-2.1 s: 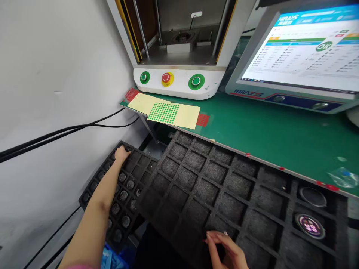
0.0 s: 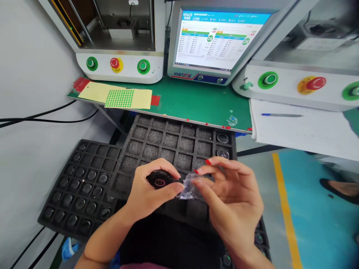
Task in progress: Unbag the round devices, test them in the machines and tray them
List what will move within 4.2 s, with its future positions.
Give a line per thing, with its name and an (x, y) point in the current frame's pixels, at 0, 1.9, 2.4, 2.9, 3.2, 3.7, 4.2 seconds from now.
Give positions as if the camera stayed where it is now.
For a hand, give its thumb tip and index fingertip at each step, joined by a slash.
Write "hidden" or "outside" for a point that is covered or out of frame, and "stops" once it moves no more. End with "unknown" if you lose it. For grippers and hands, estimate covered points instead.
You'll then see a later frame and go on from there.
round black watch body: (160, 180) hidden (171, 93) (170, 91) (188, 146) (202, 181) (204, 206)
crumpled clear plastic film: (190, 188) (199, 194) (199, 106) (203, 109) stops
small red tape piece: (196, 172) (212, 163) (225, 158) (239, 152) (248, 148) hidden hidden
small red tape piece: (208, 161) (218, 144) (228, 142) (240, 141) (248, 140) (219, 155) (202, 173)
right hand: (199, 181)/(222, 166) (208, 167)/(228, 150) (203, 95)/(208, 88) (217, 95)/(220, 83) (250, 149)/(283, 146) (201, 185)/(242, 162) (216, 207)/(210, 166)

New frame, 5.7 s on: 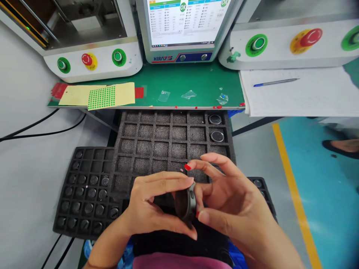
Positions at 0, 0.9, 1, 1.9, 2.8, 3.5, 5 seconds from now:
round black watch body: (187, 203) (187, 205) (187, 206) (182, 184) (192, 192) (191, 182) (152, 94)
small red tape piece: (198, 214) (199, 216) (199, 213) (180, 174) hidden (198, 181) hidden
small red tape piece: (187, 167) (187, 171) (187, 170) (199, 157) (183, 175) (183, 155) hidden
left hand: (201, 243)/(197, 182) (204, 242)/(200, 184) (203, 242)/(201, 183) (171, 180)/(198, 171) (196, 198)/(207, 188) (193, 182)/(201, 176) (80, 154)/(76, 155)
right hand: (197, 215)/(206, 161) (200, 217)/(204, 165) (198, 215)/(204, 166) (217, 179)/(214, 158) (191, 183)/(200, 168) (195, 157)/(197, 153) (174, 154)/(183, 156)

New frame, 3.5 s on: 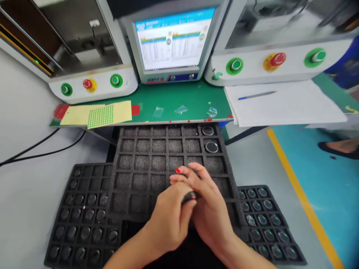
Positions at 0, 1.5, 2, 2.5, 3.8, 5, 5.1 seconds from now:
round black watch body: (189, 197) (148, 109) stops
round black watch body: hidden (76, 178) (65, 173) (125, 191) (157, 203) (162, 212) (164, 214)
crumpled clear plastic film: hidden hidden hidden (142, 183) hidden (191, 118) (191, 118)
small red tape piece: (178, 170) hidden hidden hidden hidden (171, 215) (170, 217)
left hand: (189, 198)/(196, 191) (79, 171)/(75, 172) (71, 166)/(69, 166) (114, 197)/(132, 176) (150, 199)/(165, 200) (174, 232)/(158, 195) (176, 235)/(161, 196)
right hand: (189, 173)/(192, 168) (172, 168)/(181, 169) (172, 168)/(183, 167) (172, 180)/(181, 171) unknown

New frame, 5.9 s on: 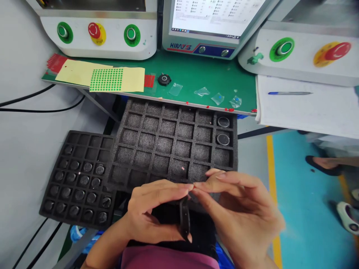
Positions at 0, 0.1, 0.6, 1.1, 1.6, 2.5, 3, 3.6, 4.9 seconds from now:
round black watch body: (164, 79) (164, 79) (164, 79) (164, 79) (164, 79) (164, 79) (164, 79) (164, 79) (164, 65)
round black watch body: (185, 217) (185, 217) (181, 213) (185, 203) (187, 203) (171, 182) (182, 190) (199, 179) (210, 73)
small red tape piece: hidden hidden hidden hidden hidden (175, 180) (185, 174) (208, 162) hidden
left hand: (196, 247)/(191, 191) (194, 248)/(191, 193) (197, 261)/(191, 189) (193, 229)/(188, 179) (193, 228)/(195, 182) (176, 181)/(183, 182) (186, 191)/(193, 189) (221, 164)/(233, 204) (171, 55)/(167, 58)
right hand: (195, 185)/(219, 179) (194, 184)/(222, 173) (191, 185)/(194, 192) (194, 210)/(196, 219) (192, 207)/(198, 215) (181, 182)/(173, 171) (188, 184)/(186, 190) (199, 215)/(255, 164) (210, 71)/(210, 64)

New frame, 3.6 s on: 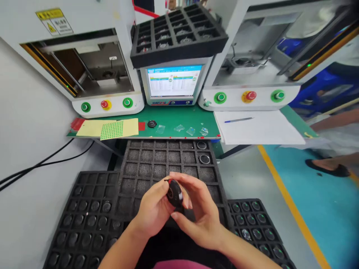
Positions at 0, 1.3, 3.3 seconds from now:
round black watch body: (152, 124) (154, 116) (163, 117)
round black watch body: (174, 193) (186, 116) (188, 117)
round black watch body: (243, 61) (243, 61) (258, 41)
left hand: (172, 181)/(182, 199) (157, 111)/(155, 112) (142, 116)/(144, 113)
right hand: (174, 212)/(183, 178) (184, 117)/(183, 112) (249, 46)/(255, 40)

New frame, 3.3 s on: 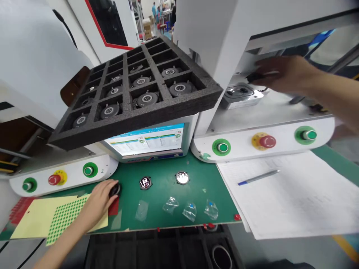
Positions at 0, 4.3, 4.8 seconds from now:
round black watch body: (115, 190) (108, 200) (109, 205)
round black watch body: (256, 76) (206, 187) (206, 187)
left hand: (111, 195)/(115, 186) (86, 210)/(90, 201) (113, 210)/(113, 198)
right hand: (245, 83)/(250, 73) (162, 168)/(165, 163) (150, 173)/(155, 167)

